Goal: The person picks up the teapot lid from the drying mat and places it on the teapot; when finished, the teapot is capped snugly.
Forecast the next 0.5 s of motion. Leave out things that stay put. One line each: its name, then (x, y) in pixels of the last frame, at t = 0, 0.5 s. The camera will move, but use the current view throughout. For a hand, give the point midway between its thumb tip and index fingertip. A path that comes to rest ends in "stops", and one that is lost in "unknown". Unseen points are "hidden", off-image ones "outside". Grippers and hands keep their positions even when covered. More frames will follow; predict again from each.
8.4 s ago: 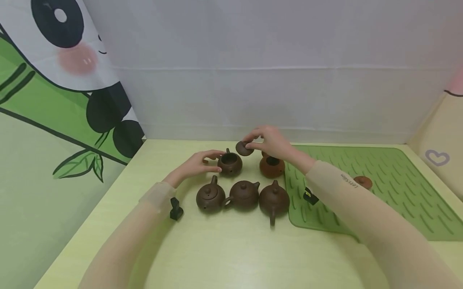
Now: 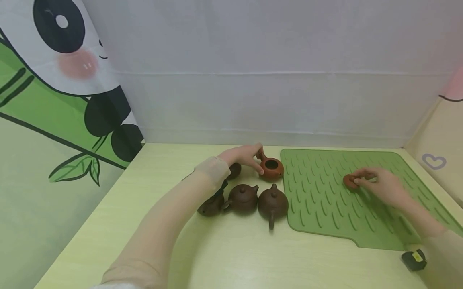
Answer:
reddish-orange teapot lid: (352, 181) (327, 168)
right hand: (344, 177) (320, 165)

